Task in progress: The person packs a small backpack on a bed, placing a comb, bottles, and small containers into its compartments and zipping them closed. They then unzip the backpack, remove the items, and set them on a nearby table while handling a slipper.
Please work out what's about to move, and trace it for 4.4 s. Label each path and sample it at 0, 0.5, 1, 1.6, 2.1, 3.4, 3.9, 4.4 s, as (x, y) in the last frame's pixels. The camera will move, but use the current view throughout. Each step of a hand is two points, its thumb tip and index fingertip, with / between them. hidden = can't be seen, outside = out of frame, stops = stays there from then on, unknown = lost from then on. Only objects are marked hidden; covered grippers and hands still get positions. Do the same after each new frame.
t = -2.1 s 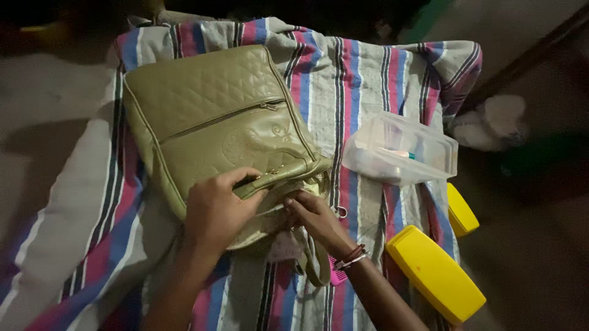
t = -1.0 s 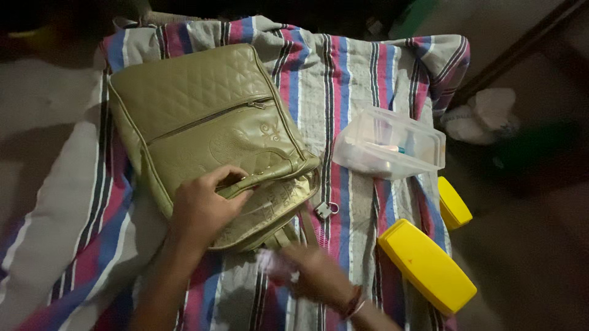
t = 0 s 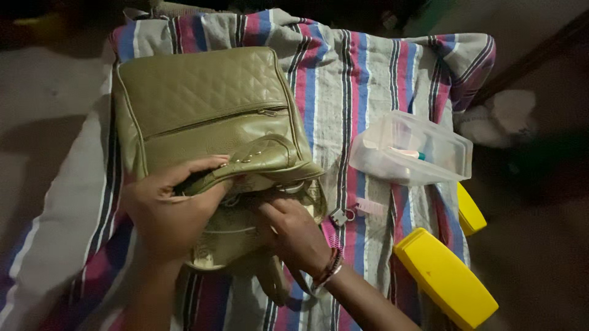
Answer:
olive green backpack: (214, 140) (222, 140) (217, 142) (215, 142) (219, 147) (222, 168) stops
long bright pink comb: (330, 237) (330, 237) (330, 237) (330, 237) (330, 237) (330, 237) (330, 237) (352, 246)
white charger with cable: hidden hidden hidden (241, 218) (373, 214) (398, 217) (408, 225) (371, 245)
left hand: (225, 176)/(221, 154) (239, 179)/(231, 155) (230, 173)/(223, 150) (232, 170)/(223, 147) (246, 193)/(244, 164) (353, 230)/(364, 216) (345, 253)/(332, 229) (340, 241)/(330, 218)
right hand: (261, 228)/(260, 214) (219, 215)/(215, 186) (224, 206)/(217, 180) (231, 237)/(245, 211) (380, 232)/(363, 197) (388, 230)/(385, 197) (398, 233)/(403, 203) (376, 257)/(368, 229)

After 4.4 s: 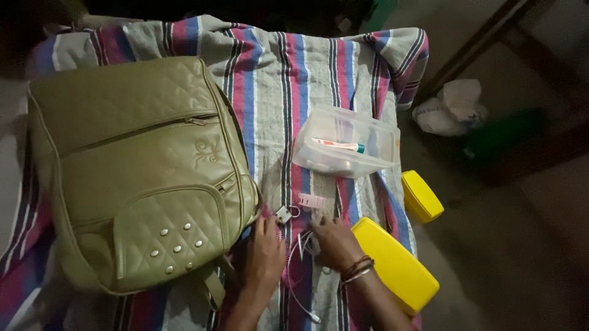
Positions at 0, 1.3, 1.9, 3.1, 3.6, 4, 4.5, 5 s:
long bright pink comb: (279, 244) (274, 237) (276, 220) hidden hidden hidden hidden outside
white charger with cable: (315, 241) (319, 249) (298, 240) hidden hidden hidden outside outside
left hand: (283, 240)/(273, 217) (275, 246)/(258, 237) (280, 238)/(269, 219) unknown
right hand: (320, 252)/(311, 224) (312, 225)/(313, 205) (304, 249)/(297, 225) unknown

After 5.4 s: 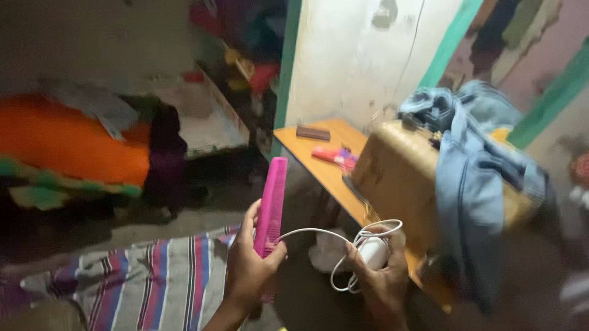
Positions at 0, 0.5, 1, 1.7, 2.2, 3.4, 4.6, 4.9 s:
long bright pink comb: (271, 216) (231, 107) (267, 113) (294, 131) (310, 143) (322, 144) (331, 155) (331, 155)
white charger with cable: (371, 253) (342, 163) (340, 170) (362, 166) (331, 180) (337, 194) (341, 146) (343, 123)
left hand: (282, 243)/(260, 197) (248, 157)/(218, 120) (269, 152)/(248, 131) (296, 157)/(279, 144) (312, 165)/(296, 154) (325, 161)/(312, 153) (271, 140)/(262, 130) (238, 136)/(227, 124)
right hand: (347, 244)/(364, 232) (328, 139)/(341, 128) (336, 137)/(343, 115) (353, 140)/(359, 135) (331, 150)/(334, 154) (335, 174)/(336, 168) (327, 43)/(326, 42) (268, 79)/(265, 79)

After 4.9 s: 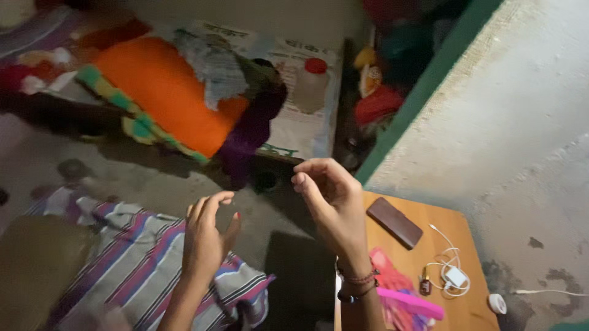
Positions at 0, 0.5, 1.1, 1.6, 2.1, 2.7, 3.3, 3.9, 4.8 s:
olive green backpack: (41, 267) (41, 267) (41, 267) (41, 267) (41, 267) (48, 276) (39, 268) (26, 272) (72, 255)
clear plastic box with toiletries: hidden outside outside outside outside (162, 310) (168, 310) stops
left hand: (237, 217)/(230, 194) outside outside outside outside outside (6, 318)/(22, 317) outside (104, 296)/(93, 291)
right hand: (299, 175)/(297, 170) outside outside outside outside/(112, 285) (146, 311)/(154, 276) (49, 327)/(51, 322) (30, 298)/(26, 290) (55, 315)/(54, 310)

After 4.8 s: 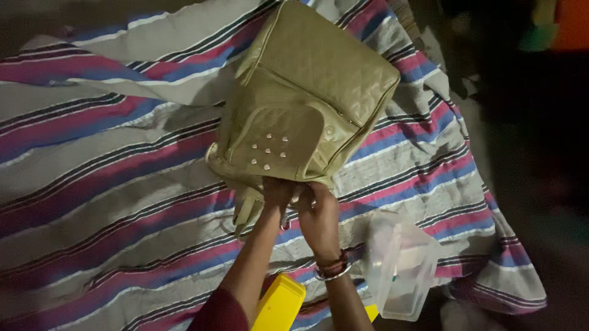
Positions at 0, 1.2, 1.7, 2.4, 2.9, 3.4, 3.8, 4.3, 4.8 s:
olive green backpack: (308, 99) (298, 111) (302, 115) (282, 125) (289, 112) (307, 105) (308, 103) (308, 108) (308, 108)
small steel container with clear lid: hidden (314, 276) (326, 305) stops
black oval zip case: hidden hidden hidden hidden hidden (282, 257) (324, 255) (336, 251) (389, 273)
left hand: (301, 174)/(290, 157) (283, 227)/(273, 214) (249, 174)/(248, 172) (227, 136)/(241, 131) (242, 145)/(253, 140) (245, 137)/(253, 135) (223, 190)/(227, 171) (326, 254)/(314, 231) (405, 287)/(381, 253)
right hand: (305, 193)/(301, 184) (335, 270)/(334, 257) (314, 245)/(313, 231) (277, 212)/(292, 181) (263, 152)/(266, 141) (301, 279)/(297, 250) (343, 283)/(343, 256) (353, 286)/(355, 255) (416, 301)/(404, 286)

